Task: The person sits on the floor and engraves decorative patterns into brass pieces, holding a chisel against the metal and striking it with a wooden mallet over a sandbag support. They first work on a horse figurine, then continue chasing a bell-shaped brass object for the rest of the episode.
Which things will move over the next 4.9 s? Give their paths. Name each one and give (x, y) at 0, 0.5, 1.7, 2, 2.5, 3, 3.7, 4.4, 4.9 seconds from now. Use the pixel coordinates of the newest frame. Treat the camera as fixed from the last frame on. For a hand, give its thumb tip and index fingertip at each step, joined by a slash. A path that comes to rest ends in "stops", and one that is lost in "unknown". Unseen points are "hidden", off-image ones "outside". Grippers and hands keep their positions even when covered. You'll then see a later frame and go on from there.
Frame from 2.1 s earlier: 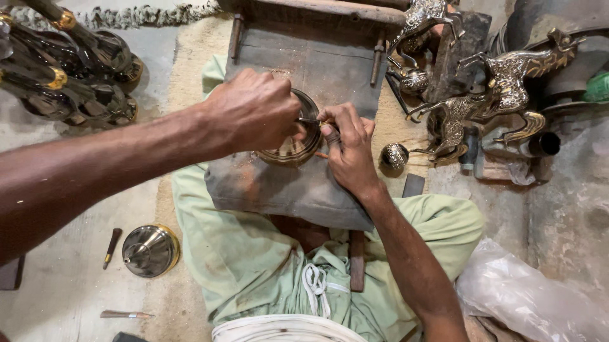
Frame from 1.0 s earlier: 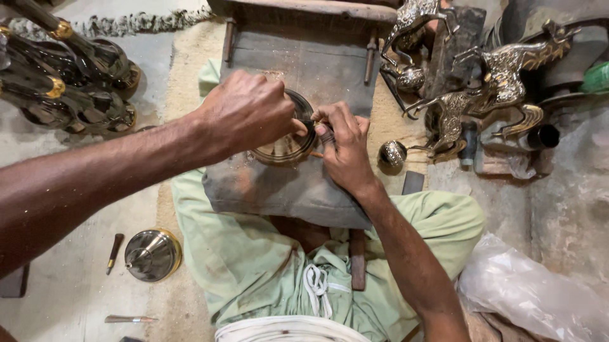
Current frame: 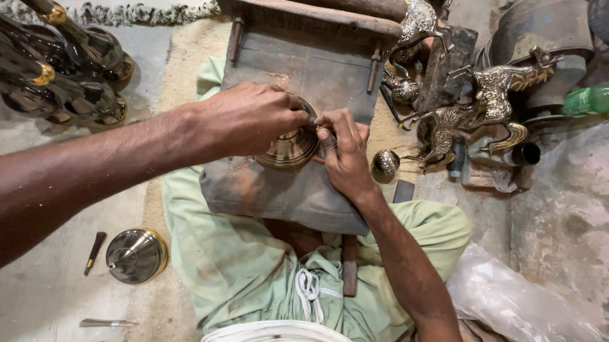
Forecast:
dark conical brass piece: (285, 133) (288, 131) (290, 137) (291, 133) (284, 131) (129, 124) (147, 135) stops
dark conical brass piece: (135, 256) (135, 256) (135, 256) (135, 256) (135, 256) (135, 256) (139, 252) (140, 256) (87, 173)
small dark-handled engraving chisel: (318, 125) (318, 127) (325, 131) (335, 128) (335, 125) (334, 123) (338, 121) (354, 130) (354, 130)
left hand: (267, 127)/(299, 119) (284, 128)/(303, 117) (304, 143)/(266, 114) (301, 150)/(263, 117) (303, 131)/(276, 85) (136, 104)/(104, 88) (129, 219)/(109, 218) (115, 233)/(108, 225) (1, 165)/(54, 144)
right hand: (320, 130)/(319, 122) (320, 134)/(318, 124) (323, 132)/(321, 122) (332, 128)/(333, 122) (335, 127)/(335, 122) (336, 124)/(336, 122) (337, 125)/(333, 115) (342, 125)/(340, 117) (341, 124)/(339, 117)

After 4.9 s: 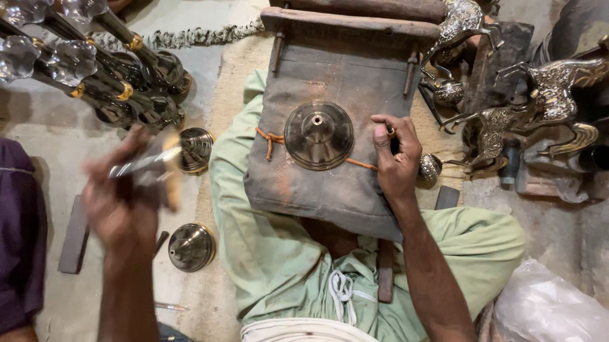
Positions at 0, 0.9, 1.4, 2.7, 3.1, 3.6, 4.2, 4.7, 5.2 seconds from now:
dark conical brass piece: (152, 171) (328, 136) (329, 135) (324, 131) stops
small dark-handled engraving chisel: (390, 132) (376, 141) (373, 142) (369, 141) (368, 140) stops
left hand: (92, 163)/(129, 147) (346, 139)/(324, 115) (302, 140)/(347, 128) (314, 138)/(305, 126) (311, 132)/(343, 120) (316, 134)/(339, 115) (313, 133)/(323, 118) (320, 132)/(315, 122) (301, 145)/(337, 118)
right hand: (376, 127)/(374, 120) (367, 141)/(372, 131) (365, 142)/(369, 135) (360, 141)/(364, 135) stops

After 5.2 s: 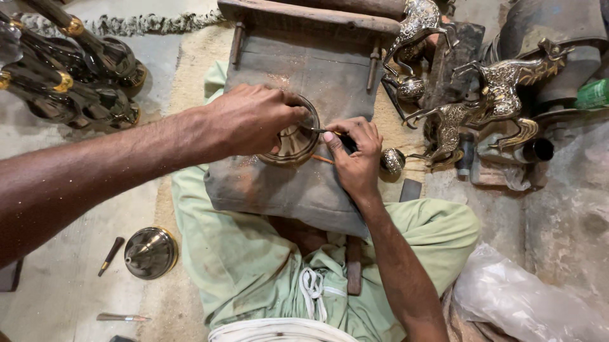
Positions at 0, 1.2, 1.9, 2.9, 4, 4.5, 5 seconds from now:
left hand: (268, 144)/(304, 116) (290, 133)/(278, 125) (299, 141)/(265, 126) (280, 141)/(303, 115) (292, 145)/(263, 124) (275, 135)/(283, 117) (273, 139)/(296, 117)

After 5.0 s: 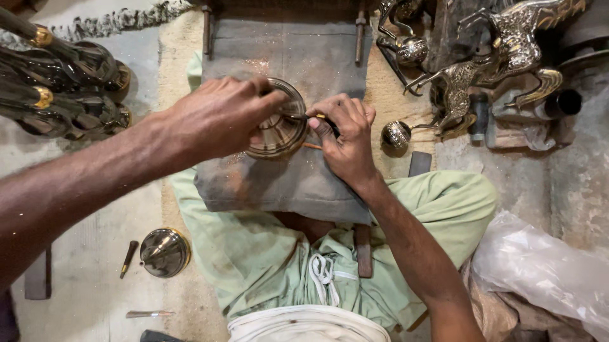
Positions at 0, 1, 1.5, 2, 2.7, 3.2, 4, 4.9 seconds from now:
small dark-handled engraving chisel: (317, 117) (314, 114) (312, 112) (311, 112) (312, 113) (310, 111) (311, 111) (304, 107)
left hand: (257, 127)/(280, 100) (261, 134)/(284, 94) (254, 131)/(283, 95) (274, 122)/(251, 110) (284, 122)/(252, 113) (276, 120)/(244, 115) (270, 120)/(286, 97) (256, 130)/(277, 94)
right hand: (309, 121)/(311, 113) (303, 113)/(307, 103) (300, 111)/(304, 100) (301, 112)/(302, 100) (302, 114)/(305, 103) (304, 114)/(305, 103) (305, 113)/(306, 104) (298, 111)/(300, 100)

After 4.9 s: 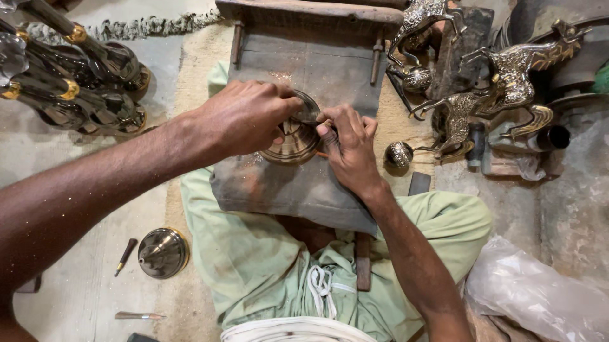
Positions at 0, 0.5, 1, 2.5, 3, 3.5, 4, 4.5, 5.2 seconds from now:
left hand: (275, 141)/(298, 109) (270, 124)/(307, 112) (293, 129)/(295, 110) (295, 134)/(278, 103) (298, 142)/(287, 104) (288, 128)/(279, 115) (291, 132)/(274, 115) (285, 134)/(263, 112) (293, 139)/(277, 115)
right hand: (317, 126)/(320, 117) (316, 125)/(317, 113) (310, 117)/(311, 105) (312, 121)/(312, 106) stops

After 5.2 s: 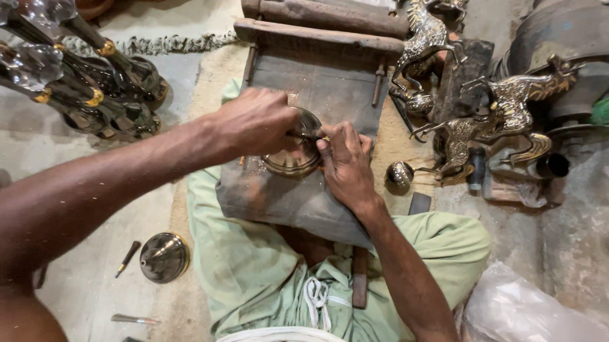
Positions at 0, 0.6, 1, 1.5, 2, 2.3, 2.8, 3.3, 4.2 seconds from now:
dark conical brass piece: (292, 143) (294, 140) (294, 139) (131, 99) (153, 151) (153, 152) (153, 152) (153, 152) hidden
dark conical brass piece: (164, 257) (164, 257) (164, 257) (164, 257) (164, 257) (164, 257) (162, 253) (243, 132) (292, 140)
small dark-handled engraving chisel: (323, 139) (345, 137) (347, 135) (347, 132) (346, 130) (346, 130) (343, 131) (344, 138) (340, 144)
left hand: (299, 155)/(286, 132) (300, 153)/(279, 119) (313, 139)/(283, 99) (130, 81)/(104, 65) (158, 126)/(137, 120) (173, 222)/(135, 203) (175, 234)/(154, 220) (231, 138)/(230, 121) (285, 152)/(315, 126)
right hand: (319, 143)/(320, 129) (340, 138)/(344, 134) (343, 134)/(346, 132) (344, 131)/(348, 131) (341, 131)/(346, 128) (343, 129)/(346, 128) (338, 131)/(339, 126) (338, 136)/(339, 128) (333, 146)/(336, 139)

